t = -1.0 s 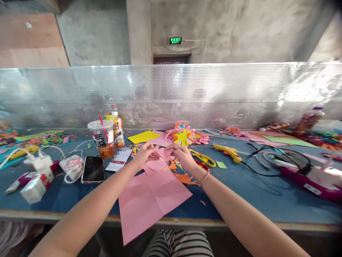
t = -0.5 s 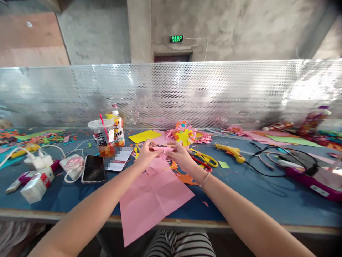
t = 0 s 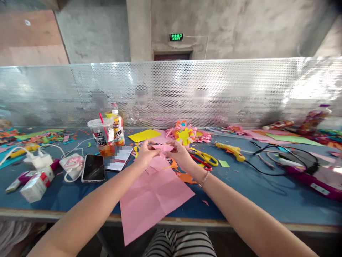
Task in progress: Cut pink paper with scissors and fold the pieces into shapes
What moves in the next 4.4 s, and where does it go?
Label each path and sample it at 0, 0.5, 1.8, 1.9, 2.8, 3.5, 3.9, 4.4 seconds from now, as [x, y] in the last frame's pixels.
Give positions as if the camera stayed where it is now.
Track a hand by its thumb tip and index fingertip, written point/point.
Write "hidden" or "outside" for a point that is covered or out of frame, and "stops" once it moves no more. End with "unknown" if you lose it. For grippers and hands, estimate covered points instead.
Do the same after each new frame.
small folded pink paper: [163, 148] [163, 148] [168, 157] [168, 156] [170, 159] stops
left hand: [162, 150]/[154, 143] [162, 150]/[154, 142] [171, 154]/[166, 154] [171, 155]/[167, 155] [172, 157]/[167, 157] stops
right hand: [164, 152]/[167, 144] [165, 152]/[168, 142] [168, 147]/[167, 149] [168, 147]/[167, 149] [169, 147]/[170, 150] [169, 146]/[170, 149] [169, 146]/[172, 150] [169, 146]/[172, 151]

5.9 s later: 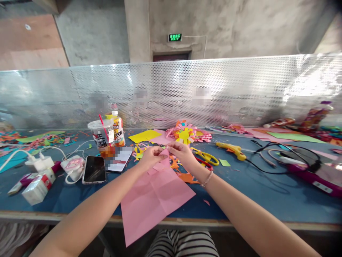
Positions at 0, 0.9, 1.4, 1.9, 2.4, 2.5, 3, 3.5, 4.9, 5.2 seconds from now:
small folded pink paper: [165, 153] [165, 155] [165, 155] [165, 155] [165, 152] [164, 151] [160, 156] [157, 152] stops
left hand: [168, 156]/[164, 155] [169, 158]/[166, 156] [169, 158]/[165, 156] [171, 156]/[169, 155] [170, 154]/[166, 157] [169, 152]/[165, 155] [163, 148]/[160, 152] [156, 143]/[153, 149] stops
right hand: [167, 148]/[167, 148] [169, 147]/[171, 151] [169, 149]/[170, 152] [166, 150]/[169, 153] [165, 150]/[170, 154] [165, 150]/[169, 154] [164, 154]/[166, 157] [165, 154]/[166, 157] [166, 149]/[167, 154] [165, 150]/[167, 154]

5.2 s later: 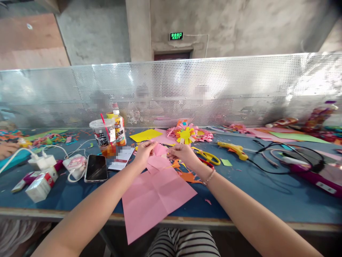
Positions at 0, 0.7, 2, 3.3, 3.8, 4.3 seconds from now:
small folded pink paper: [160, 150] [166, 157] [173, 155] [167, 150] [154, 143] [155, 146]
scissors with red and yellow handles: [200, 155] [200, 155] [200, 155] [196, 155] [195, 155] [184, 141]
left hand: [157, 143]/[154, 148] [165, 154]/[165, 156] [168, 156]/[163, 159] [166, 152]/[162, 155] [158, 148]/[157, 146] [156, 152]/[158, 150]
right hand: [167, 150]/[168, 154] [174, 150]/[173, 156] [177, 144]/[178, 149] [197, 155]/[197, 153] [201, 159]/[201, 143] [178, 143]/[181, 140]

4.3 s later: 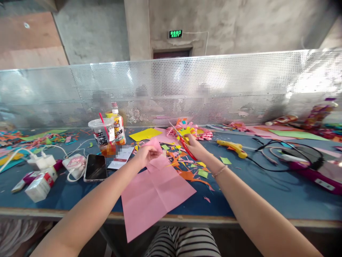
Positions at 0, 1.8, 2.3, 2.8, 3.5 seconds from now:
small folded pink paper: [154, 145] [147, 138] stops
scissors with red and yellow handles: [182, 140] [169, 150] [169, 150] [168, 151] hidden
left hand: [156, 150]/[157, 149] [155, 139]/[153, 139] [155, 140]/[153, 140] [155, 140]/[153, 139] [151, 139]/[152, 139]
right hand: [177, 141]/[180, 138] [166, 154]/[164, 153] unknown

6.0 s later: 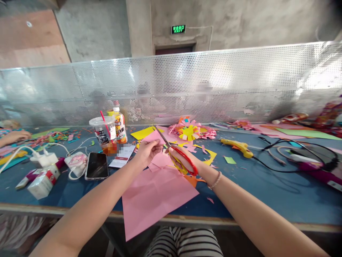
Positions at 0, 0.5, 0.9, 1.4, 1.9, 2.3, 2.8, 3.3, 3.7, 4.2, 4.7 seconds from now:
small folded pink paper: [154, 138] [154, 138] [154, 138] [158, 141] [159, 141] [165, 149] [164, 149] [168, 155] [170, 157] [167, 151] [152, 136]
scissors with red and yellow handles: [171, 148] [171, 148] [171, 148] [172, 148] [175, 144] [178, 141] [173, 144] [174, 144] [177, 143] [192, 135] [175, 147]
left hand: [159, 140]/[160, 141] [159, 140]/[160, 141] [159, 140]/[160, 141] [162, 143]/[163, 144] [162, 144]/[163, 144] [164, 155]/[163, 155] [162, 143]/[160, 150] [166, 151]/[161, 158] [170, 153]/[168, 158] [167, 148]/[165, 152] [156, 141]/[153, 140]

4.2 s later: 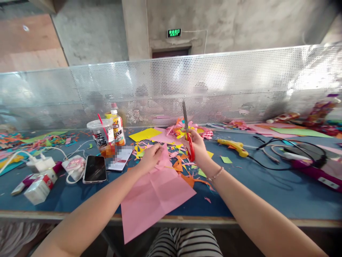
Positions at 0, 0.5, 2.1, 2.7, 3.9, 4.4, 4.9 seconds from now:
small folded pink paper: [165, 152] [150, 138] [150, 138] [150, 139] [153, 140] [154, 141] [155, 142]
scissors with red and yellow handles: [189, 136] [172, 148] [170, 151] stops
left hand: [164, 149]/[162, 153] [153, 142]/[151, 142] [156, 141]/[156, 145] [157, 141]/[155, 144] [155, 139]/[158, 148] [156, 140]/[157, 146] [157, 142]/[158, 146]
right hand: [178, 138]/[181, 133] [168, 153]/[169, 150] [166, 155]/[169, 157] [165, 156]/[168, 158] [166, 155]/[172, 161] [163, 152]/[170, 160] [169, 151]/[169, 162]

